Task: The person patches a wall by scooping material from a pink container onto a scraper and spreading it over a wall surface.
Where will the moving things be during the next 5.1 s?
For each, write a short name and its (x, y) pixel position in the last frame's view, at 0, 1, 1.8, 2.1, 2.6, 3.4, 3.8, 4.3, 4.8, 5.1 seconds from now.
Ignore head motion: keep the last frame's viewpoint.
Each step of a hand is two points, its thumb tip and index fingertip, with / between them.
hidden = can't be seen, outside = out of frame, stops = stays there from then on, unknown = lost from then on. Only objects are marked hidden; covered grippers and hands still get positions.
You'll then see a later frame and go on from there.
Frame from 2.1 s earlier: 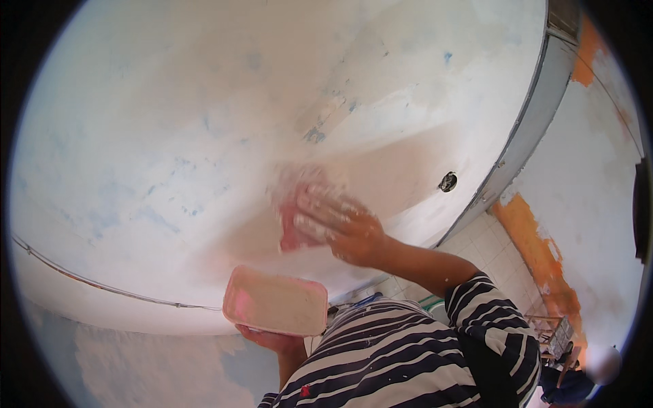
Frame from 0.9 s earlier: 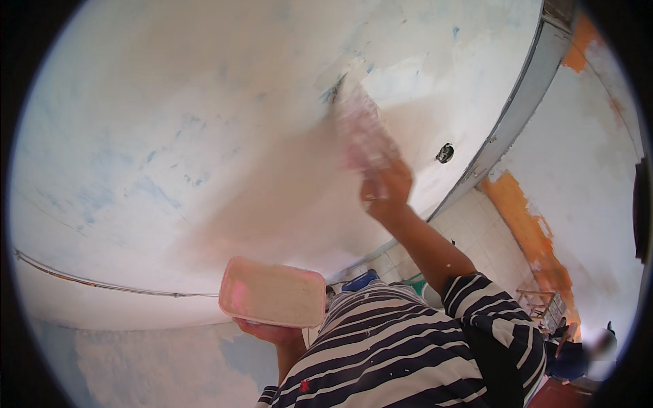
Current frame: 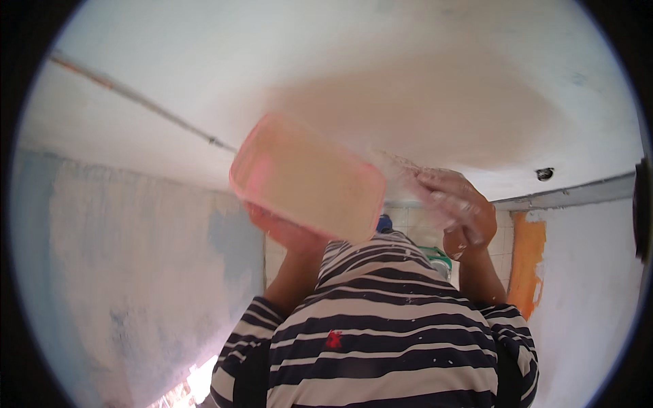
pink plastic container: (307, 180) (297, 189) (292, 188) (290, 187) (255, 253) (263, 363) (260, 367) (256, 358) stops
putty-covered pink scraper: (406, 178) (328, 180) (299, 201) (292, 217) (313, 198) (282, 140) (338, 109) (325, 145) (319, 146) (347, 136)
left hand: (244, 197)/(266, 162) (247, 215)/(263, 177) unknown
right hand: (450, 203)/(445, 187) (365, 196)/(366, 170) (330, 207)/(318, 183) (323, 220)/(309, 196) (334, 208)/(339, 171) (286, 184)/(279, 153) (339, 160)/(336, 136) (327, 188)/(321, 177) (324, 184)/(318, 168) (340, 178)/(335, 155)

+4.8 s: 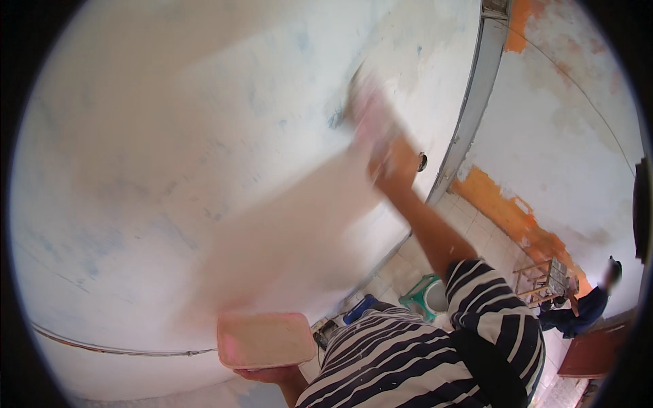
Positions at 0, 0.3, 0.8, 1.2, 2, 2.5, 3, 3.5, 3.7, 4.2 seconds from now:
pink plastic container: (266, 341) (265, 337) (268, 324) (270, 322) (271, 324) (272, 326) (275, 325) (279, 325) (280, 330) (281, 339)
putty-covered pink scraper: (371, 112) (408, 107) (388, 90) (390, 88) (380, 127) (426, 93) (418, 88) (422, 89) (320, 208) (317, 226)
left hand: (232, 367)/(235, 332) (230, 361)/(236, 326) (232, 350)/(239, 315) (233, 348)/(240, 313) unknown
right hand: (371, 155)/(368, 136) (393, 150)/(392, 124) (387, 134)/(380, 113) (378, 154)/(372, 129) (367, 188)/(356, 163) (403, 129)/(404, 110) (404, 127)/(402, 97) (411, 127)/(409, 105) (345, 227)/(323, 219) (351, 235)/(330, 225)

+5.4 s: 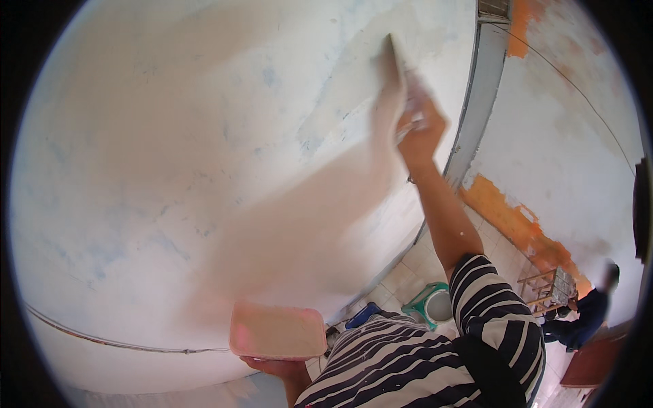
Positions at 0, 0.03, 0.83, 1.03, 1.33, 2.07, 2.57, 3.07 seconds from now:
pink plastic container: (278, 331) (277, 330) (286, 316) (285, 308) (290, 304) (290, 299) (276, 232) hidden
putty-covered pink scraper: (405, 78) (387, 84) (410, 100) (349, 134) (436, 110) (310, 224) (320, 170) (423, 154)
left hand: (239, 352)/(251, 325) (239, 350)/(251, 323) (244, 338)/(254, 307) (244, 330)/(256, 300) (248, 328)/(258, 296) (247, 321)/(259, 288) (232, 253)/(250, 219) unknown
right hand: (408, 118)/(406, 113) (401, 125)/(400, 113) (387, 147)/(385, 127) (360, 171)/(348, 150) (406, 173)/(411, 147) (339, 232)/(314, 218) (365, 179)/(350, 162) (446, 168)/(455, 150)

